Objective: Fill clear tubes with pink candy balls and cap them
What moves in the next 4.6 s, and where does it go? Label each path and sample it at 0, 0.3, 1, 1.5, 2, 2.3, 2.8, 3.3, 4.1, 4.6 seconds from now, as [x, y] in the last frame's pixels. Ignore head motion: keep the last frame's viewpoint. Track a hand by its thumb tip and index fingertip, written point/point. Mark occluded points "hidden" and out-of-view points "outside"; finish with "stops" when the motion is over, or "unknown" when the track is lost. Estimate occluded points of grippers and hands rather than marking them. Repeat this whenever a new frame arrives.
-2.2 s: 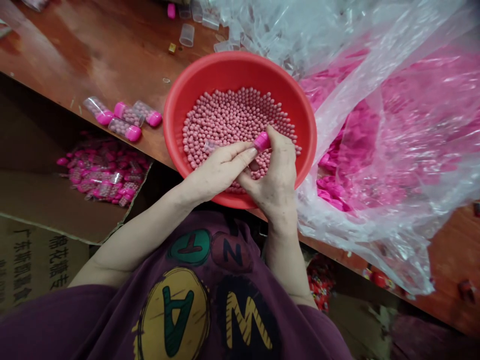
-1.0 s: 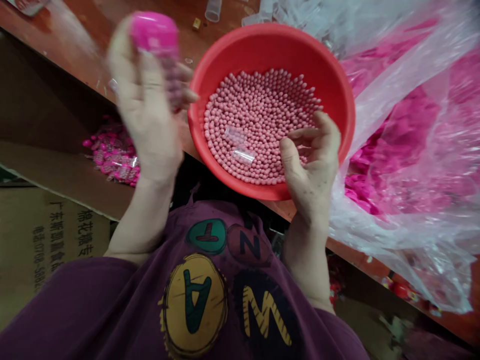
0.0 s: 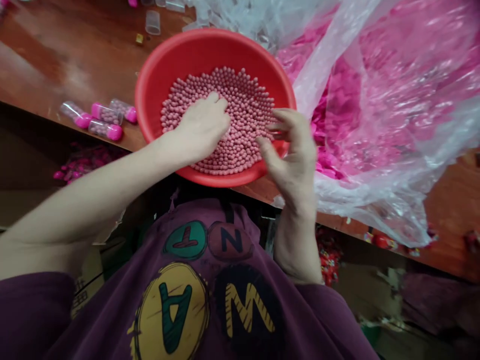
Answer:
clear plastic tube: [215, 139] [218, 136] [225, 128] [226, 142] [226, 139] [225, 143] [224, 136] [221, 135] [215, 125] [209, 126]
pink flip cap: hidden hidden hidden [241, 99] [243, 121] [233, 123] [236, 115] [241, 107] [222, 111] [217, 113]
left hand: [219, 131]/[225, 137] [238, 151]/[244, 149] [234, 143]/[237, 131] [239, 130]/[237, 139] [239, 135]/[242, 136] [239, 132]/[241, 137] [230, 134]/[239, 125] [227, 119]/[235, 120] [230, 129]/[232, 124] [233, 123]/[227, 123]
right hand: [263, 139]/[269, 115] [353, 160]/[348, 155] [316, 136]/[312, 137] [220, 131]/[225, 113] [255, 132]/[255, 118] [248, 131]/[243, 125] [251, 128]/[249, 121] [249, 122]/[251, 115] [238, 119]/[231, 114] [232, 124]/[223, 120]

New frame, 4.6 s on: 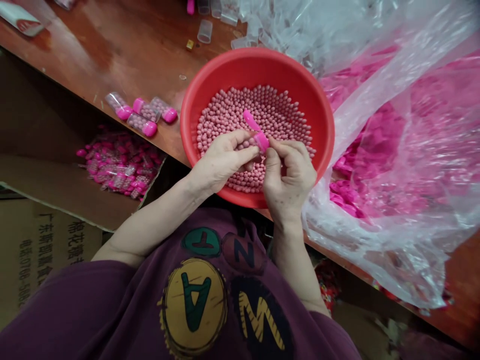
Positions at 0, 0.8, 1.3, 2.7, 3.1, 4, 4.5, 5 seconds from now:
clear plastic tube: [249, 147] [250, 146] [259, 156] [101, 135] hidden hidden hidden hidden
clear plastic tube: hidden hidden hidden [230, 145] [247, 151] [287, 163] [268, 171] [258, 163]
pink flip cap: [258, 135] [259, 132] [276, 147] [102, 122] hidden hidden hidden hidden
left hand: [270, 147]/[264, 145] [277, 146]/[266, 146] [280, 155]/[274, 158] [128, 133]/[102, 105] [234, 147]/[241, 146] [272, 170]/[281, 167] [274, 156]/[276, 168] [268, 141]/[266, 156]
right hand: [271, 149]/[262, 143] [272, 148]/[263, 150] [291, 151]/[292, 133] [273, 150]/[301, 117] [297, 148]/[287, 130] [332, 167]/[324, 152] [276, 167]/[275, 147] [265, 166]/[266, 159]

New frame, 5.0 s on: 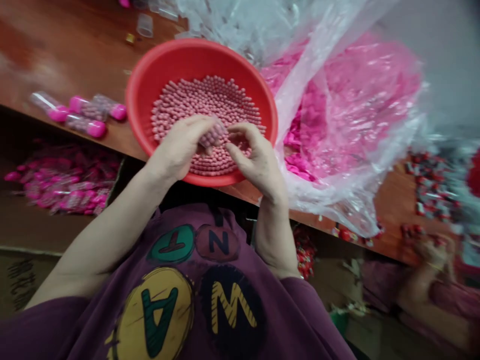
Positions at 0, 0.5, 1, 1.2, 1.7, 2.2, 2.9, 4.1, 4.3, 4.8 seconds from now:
clear plastic tube: [212, 136] [214, 127] [220, 127] [217, 130] [220, 130] [218, 124] [207, 126] [209, 126] [209, 126] [214, 132]
pink flip cap: hidden hidden hidden [301, 110] [224, 108] [224, 111] [216, 116] [218, 114] [219, 114] [225, 118]
left hand: [222, 119]/[223, 134] [220, 117]/[228, 121] [217, 121]/[229, 122] [223, 123]/[228, 127] [229, 123]/[232, 128] [226, 129]/[231, 129] [235, 122]/[229, 129] [229, 129]/[226, 127] [231, 130]/[226, 128] [232, 132]/[228, 132]
right hand: [225, 144]/[225, 138] [295, 140]/[293, 135] [308, 138]/[309, 130] [296, 127]/[301, 114] [236, 122]/[229, 112] [236, 120]/[229, 113] [231, 119]/[221, 120] [231, 119]/[227, 130] [230, 124]/[226, 129] [236, 127]/[231, 132]

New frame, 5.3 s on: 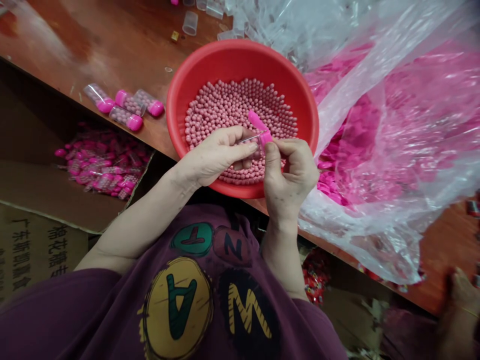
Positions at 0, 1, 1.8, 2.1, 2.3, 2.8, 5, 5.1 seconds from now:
clear plastic tube: [252, 145] [248, 149] [247, 152] [249, 149] [251, 148] [215, 121] [113, 83] [113, 83]
pink flip cap: [262, 130] [254, 132] [264, 142] [259, 138] [261, 139] [221, 109] [125, 79] [125, 79]
left hand: [267, 145]/[261, 146] [252, 162]/[241, 157] [260, 175]/[249, 162] [276, 172]/[261, 156] [286, 163]/[269, 157] [215, 99]/[213, 71] [234, 105]/[251, 91] [232, 110]/[247, 97]
right hand: [271, 142]/[264, 147] [265, 151]/[256, 150] [279, 148]/[271, 123] [243, 176]/[264, 125] [238, 163]/[261, 122] unknown

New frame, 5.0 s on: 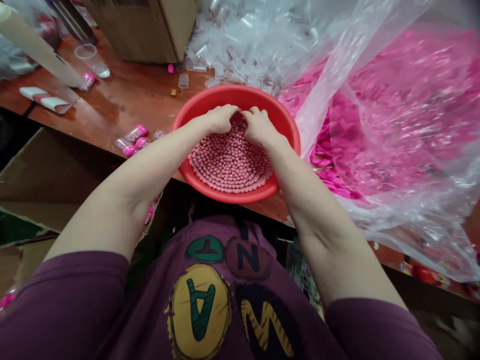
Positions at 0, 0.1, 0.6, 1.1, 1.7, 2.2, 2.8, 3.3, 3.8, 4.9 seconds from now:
left hand: [224, 130]/[237, 116] [224, 134]/[235, 121] [197, 148]/[204, 147] [214, 137]/[214, 144] [261, 176]/[272, 168] [224, 130]/[231, 127] [228, 126]/[236, 125] [232, 137]/[238, 146] [241, 78]/[229, 69] [261, 51]/[253, 43]
right hand: [246, 127]/[241, 116] [242, 131]/[238, 122] [231, 189]/[218, 194] [242, 162]/[226, 164] [280, 144]/[264, 138] [263, 128]/[252, 120] [252, 125]/[240, 125] [249, 149]/[237, 154] [253, 93]/[266, 71] unknown

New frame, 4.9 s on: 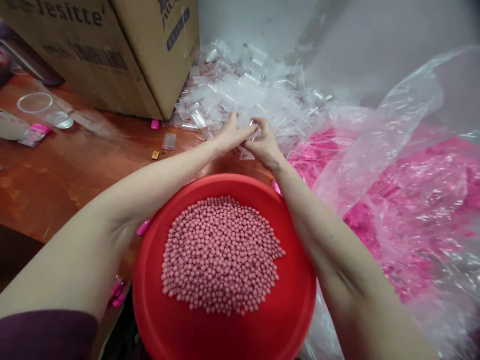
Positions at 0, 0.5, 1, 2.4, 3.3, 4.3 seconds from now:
handful of empty clear tubes: [248, 130] [233, 190] [220, 231] stops
clear plastic tube: hidden hidden hidden [201, 253] [237, 326] [224, 322]
left hand: [254, 127]/[245, 114] [225, 213]/[229, 177] [194, 228]/[209, 217] [187, 261]/[196, 252] [256, 344]/[255, 313] [220, 345]/[237, 302]

